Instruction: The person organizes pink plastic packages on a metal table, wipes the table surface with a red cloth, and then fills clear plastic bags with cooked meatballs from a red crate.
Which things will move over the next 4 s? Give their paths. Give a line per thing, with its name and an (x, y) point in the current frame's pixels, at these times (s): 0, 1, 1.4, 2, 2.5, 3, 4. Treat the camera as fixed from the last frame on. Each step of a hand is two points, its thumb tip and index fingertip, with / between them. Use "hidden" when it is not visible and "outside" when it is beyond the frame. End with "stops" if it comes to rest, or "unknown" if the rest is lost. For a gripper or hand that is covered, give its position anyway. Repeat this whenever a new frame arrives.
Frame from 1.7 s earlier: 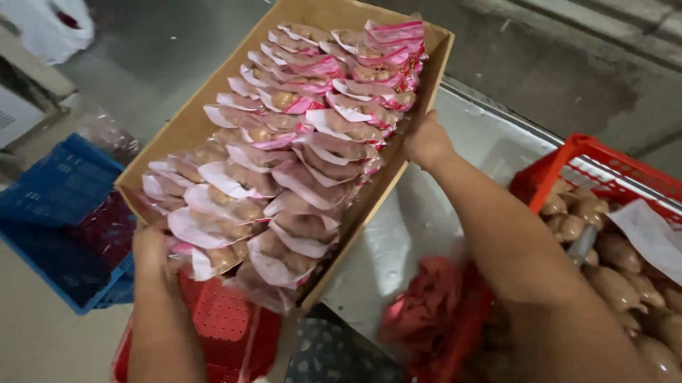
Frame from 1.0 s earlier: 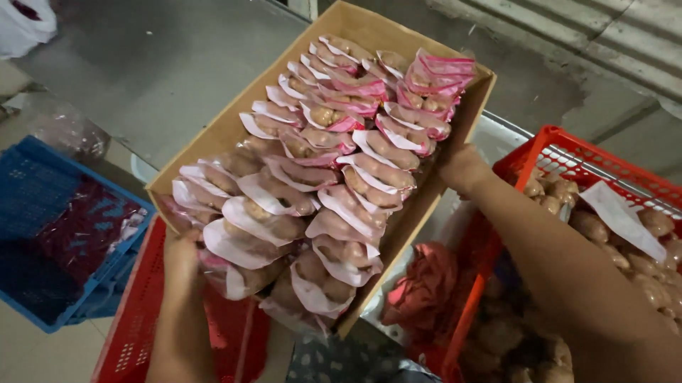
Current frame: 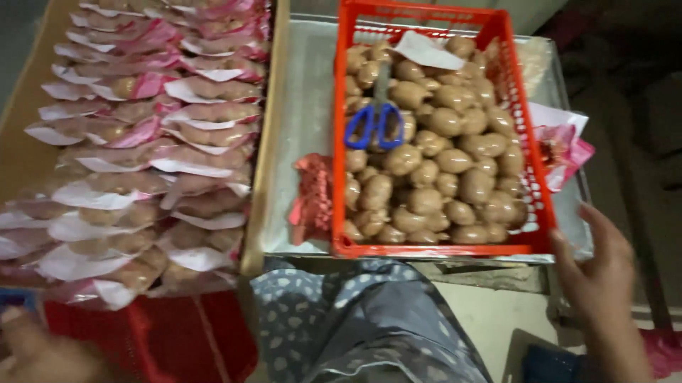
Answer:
pink printed plastic pouch: (428, 51) (422, 41) (471, 8) (457, 20) (453, 22) (451, 27) (544, 9)
left hand: (15, 313)/(46, 329) (386, 83)/(393, 64) (429, 21)/outside (404, 23)/(405, 20) (406, 20)/(404, 26) (406, 22)/(402, 36) (402, 28)/(400, 35)
right hand: (557, 234)/(584, 205) (432, 68)/(425, 54) (511, 17)/(503, 8) (513, 29)/outside (479, 36)/(472, 32) (478, 35)/(474, 39) (556, 36)/(564, 15)

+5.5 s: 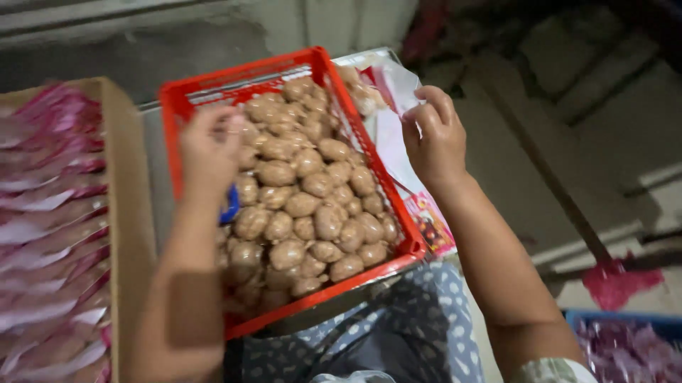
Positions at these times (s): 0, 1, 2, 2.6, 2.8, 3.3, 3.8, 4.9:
pink printed plastic pouch: (392, 90) (284, 97) (293, 104) (347, 119) (392, 147) (375, 186) (365, 193) (396, 199)
left hand: (241, 119)/(236, 110) (253, 114)/(250, 114) (252, 118)/(250, 113) (287, 125)/(288, 115) (340, 145)/(338, 132) (397, 199)/(386, 179) (344, 184)/(346, 178) (295, 183)/(285, 154)
right hand: (407, 113)/(409, 118) (306, 121)/(313, 119) (327, 90)/(323, 100) (392, 117)/(387, 108) (424, 134)/(426, 132) (397, 174)/(410, 176) (390, 171)/(401, 168) (416, 161)/(402, 149)

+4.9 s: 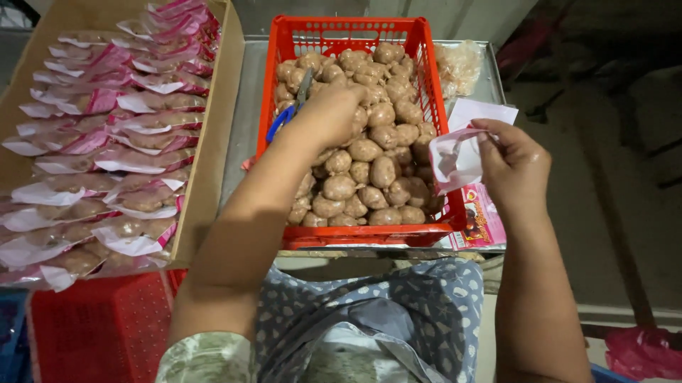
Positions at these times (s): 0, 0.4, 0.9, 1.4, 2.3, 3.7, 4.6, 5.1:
pink printed plastic pouch: (458, 160) (450, 161) (435, 151) (437, 150) (423, 150) (427, 147) (420, 114) (405, 102)
string of brown meatballs: hidden (358, 113) (336, 44) (361, 10) (406, 140) (405, 141) (425, 117) (410, 106)
left hand: (362, 133)/(363, 105) (367, 118)/(364, 110) (339, 6)/(342, 10) outside (413, 162)/(406, 150) (388, 157)/(390, 135) (412, 128)/(414, 112) (404, 106)/(398, 92)
right hand: (486, 137)/(478, 122) (474, 135)/(469, 127) (458, 120)/(446, 122) (457, 118)/(444, 124) (422, 110)/(417, 105) (438, 113)/(429, 114) (491, 79)/(486, 72) (393, 114)/(401, 92)

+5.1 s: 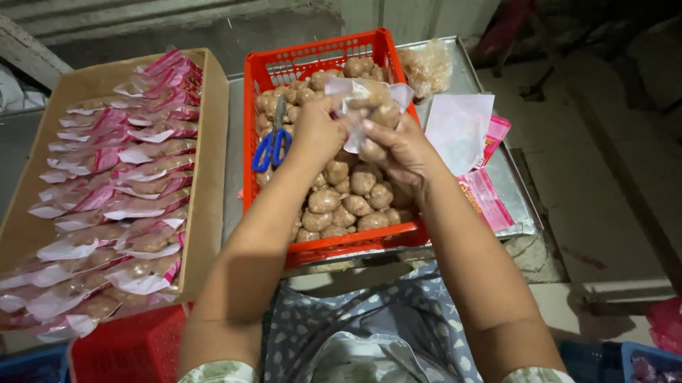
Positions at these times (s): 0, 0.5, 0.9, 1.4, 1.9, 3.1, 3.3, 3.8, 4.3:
pink printed plastic pouch: (370, 112) (382, 110) (382, 111) (392, 109) (399, 107) (390, 109) (389, 106) (394, 105) (388, 113)
string of brown meatballs: (375, 115) (387, 114) (389, 113) (396, 117) (402, 115) (395, 115) (396, 114) (404, 112) (400, 118)
string of brown meatballs: hidden (340, 169) (342, 158) (353, 159) (360, 177) (355, 96) (364, 87) (378, 107) (377, 125)
left hand: (367, 116)/(360, 104) (354, 181)/(345, 146) (347, 121)/(345, 132) (388, 114)/(392, 59) (369, 179)/(364, 147) (354, 109)/(354, 90) (365, 96)/(368, 78) (391, 111)/(373, 112) (355, 104)/(359, 90)
right hand: (361, 125)/(367, 103) (390, 111)/(386, 111) (388, 112)/(382, 116) (401, 112)/(381, 108) (408, 104)/(386, 111) (392, 118)/(379, 106) (392, 116)/(383, 107) (395, 113)/(382, 106) (424, 107)/(385, 97)

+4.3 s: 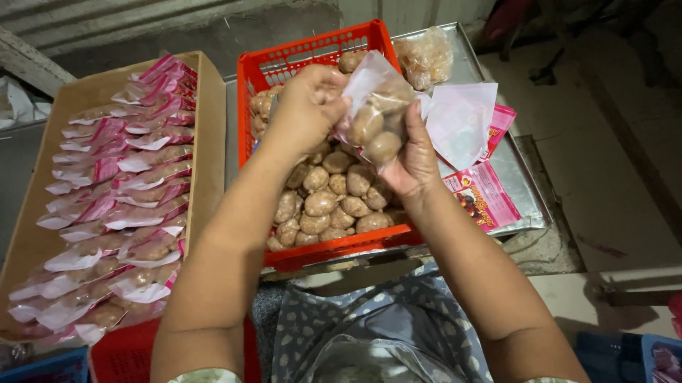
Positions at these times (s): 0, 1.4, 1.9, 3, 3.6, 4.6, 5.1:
pink printed plastic pouch: (377, 110) (370, 112) (376, 111) (365, 111) (374, 112) (57, 160) (107, 129)
string of brown meatballs: (390, 115) (378, 117) (380, 113) (376, 113) (386, 119) (66, 160) hidden
string of brown meatballs: (367, 123) (359, 125) (366, 130) (355, 131) (371, 130) hidden hidden
left hand: (342, 102)/(346, 88) (363, 105)/(355, 117) (365, 114)/(360, 126) (346, 75)/(357, 84) (333, 108)/(331, 107) (48, 147)/(34, 154) (76, 117)/(75, 127)
right hand: (414, 102)/(375, 92) (370, 116)/(365, 107) (390, 108)/(370, 106) (417, 108)/(363, 93) (391, 111)/(375, 104) (389, 127)/(369, 116) (445, 168)/(441, 178)

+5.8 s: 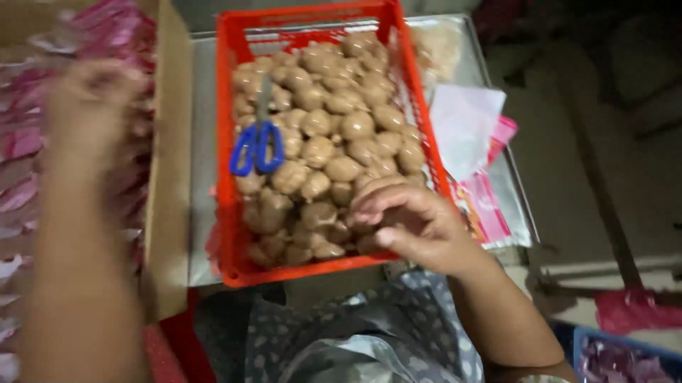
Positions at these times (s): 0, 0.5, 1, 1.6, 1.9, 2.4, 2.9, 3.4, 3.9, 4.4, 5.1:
pink printed plastic pouch: (465, 126) (465, 126) (465, 126) (465, 126) (465, 126) (465, 126) (465, 126) (465, 126) (465, 126) (465, 126) (525, 96)
left hand: (138, 77)/(137, 75) (374, 129)/(403, 97) (427, 188)/(429, 126) (400, 177)/(414, 127) (414, 195)/(425, 130) (412, 212)/(426, 137) (382, 208)/(397, 151) (335, 184)/(345, 157) (320, 178)/(334, 160) (347, 186)/(357, 171) (358, 177)/(363, 161)
right hand: (382, 231)/(367, 212) (403, 189)/(391, 162) (397, 189)/(396, 180) (546, 177)/(555, 164) (553, 170)/(555, 147) (410, 205)/(414, 192) (539, 168)/(548, 151) (575, 189)/(586, 160) (523, 175)/(524, 161) (440, 166)/(458, 144) (519, 110)/(523, 104)

